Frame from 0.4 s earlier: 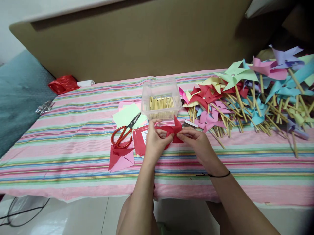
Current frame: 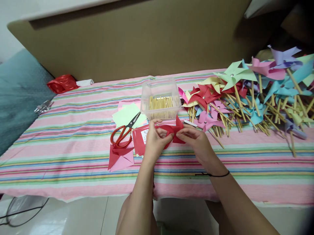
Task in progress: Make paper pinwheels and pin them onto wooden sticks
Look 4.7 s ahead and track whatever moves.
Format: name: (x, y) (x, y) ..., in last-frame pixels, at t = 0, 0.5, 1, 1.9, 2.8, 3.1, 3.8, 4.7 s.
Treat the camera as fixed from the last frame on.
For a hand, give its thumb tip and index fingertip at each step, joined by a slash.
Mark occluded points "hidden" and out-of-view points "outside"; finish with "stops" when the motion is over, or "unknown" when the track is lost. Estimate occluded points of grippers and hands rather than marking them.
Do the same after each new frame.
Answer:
red paper pinwheel: (174, 132) (175, 132) (175, 132) (176, 134) (178, 134) (165, 129) (137, 130) (132, 136)
left hand: (175, 133)/(162, 124) (176, 133)/(163, 124) (175, 134)/(161, 124) (175, 136)/(161, 119) (180, 135)/(164, 121) (164, 127)/(151, 120) (135, 125)/(130, 123) (125, 130)/(121, 122)
right hand: (177, 134)/(178, 134) (178, 134)/(189, 123) (175, 136)/(189, 119) (177, 135)/(189, 120) (179, 134)/(187, 122) (190, 125)/(194, 119) (174, 112)/(175, 112) (153, 105)/(156, 106)

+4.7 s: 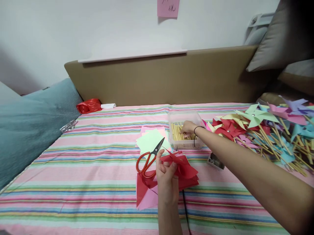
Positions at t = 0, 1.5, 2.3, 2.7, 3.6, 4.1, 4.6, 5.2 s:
red paper pinwheel: (179, 166) (212, 171) (211, 170) (213, 169) (219, 176) (224, 174) (225, 175) (215, 161)
wooden stick: hidden (220, 172) (228, 174) (229, 174) (233, 179) (234, 179) (233, 181) (231, 181)
left hand: (175, 160)/(162, 150) (216, 167)/(187, 142) (216, 167)/(185, 142) (216, 166)/(185, 141) (215, 163)/(192, 142) (213, 163)/(192, 145) (217, 163)/(189, 141) (208, 159)/(186, 143)
right hand: (178, 131)/(180, 132) (227, 175)/(219, 176) (230, 177)/(225, 171) (231, 176)/(224, 170) (235, 182)/(230, 173) (236, 183)/(231, 172) (235, 185)/(229, 174) (218, 178)/(217, 183)

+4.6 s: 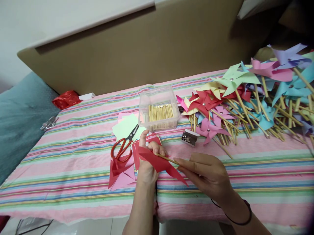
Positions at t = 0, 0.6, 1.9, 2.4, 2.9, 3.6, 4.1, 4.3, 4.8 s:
red paper pinwheel: (158, 163) (163, 145) outside outside outside outside hidden hidden hidden
wooden stick: (179, 164) (186, 162) outside outside outside hidden hidden hidden hidden
red square paper sheet: (137, 153) (137, 153) (137, 153) (137, 153) (137, 153) (137, 153) (147, 160) (144, 159) (145, 156)
small white box: hidden hidden (137, 151) (137, 151) (137, 151) (137, 151) (140, 155) (128, 151) (124, 152)
left hand: (159, 149)/(145, 126) (158, 144)/(144, 129) (151, 132)/(151, 122) (156, 133)/(155, 124) (147, 134)/(147, 125) (139, 148)/(135, 142) (148, 160)/(144, 147) (139, 151)/(135, 145) (135, 151)/(133, 145)
right hand: (182, 167)/(172, 158) (173, 160)/(173, 165) outside outside outside (166, 151)/(164, 148) (155, 153)/(159, 147) (155, 153)/(158, 146) (159, 152)/(159, 156)

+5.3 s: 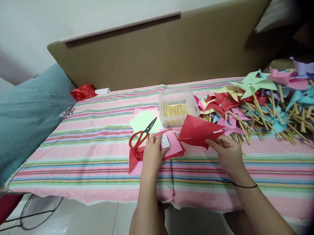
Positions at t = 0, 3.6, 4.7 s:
small white box: (165, 141) (177, 154) (177, 154)

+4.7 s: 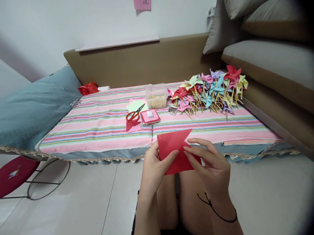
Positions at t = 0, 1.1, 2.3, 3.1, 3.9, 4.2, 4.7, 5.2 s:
left hand: (179, 149)/(175, 141) (178, 152)/(176, 145) (179, 150)/(172, 145) (173, 148)/(169, 141) (177, 149)/(166, 140) stops
right hand: (188, 152)/(184, 149) (184, 151)/(192, 138) (180, 151)/(189, 138) (179, 152)/(188, 138) (181, 152)/(191, 140) (181, 152)/(191, 139) stops

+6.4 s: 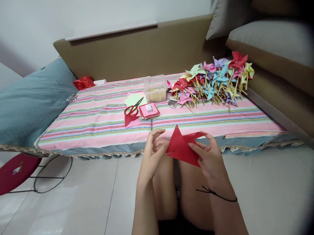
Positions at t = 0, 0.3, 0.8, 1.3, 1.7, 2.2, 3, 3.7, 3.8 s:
left hand: (168, 142)/(164, 132) (167, 150)/(176, 150) (177, 152)/(175, 153) (178, 149)/(166, 139) (182, 147)/(168, 134) (181, 147)/(166, 135) stops
right hand: (189, 143)/(199, 133) (189, 144)/(196, 134) (183, 147)/(194, 133) (182, 148)/(193, 133) (185, 146)/(197, 132) (185, 145)/(195, 132) (182, 145)/(195, 131) (182, 146)/(193, 132) (181, 147)/(193, 132)

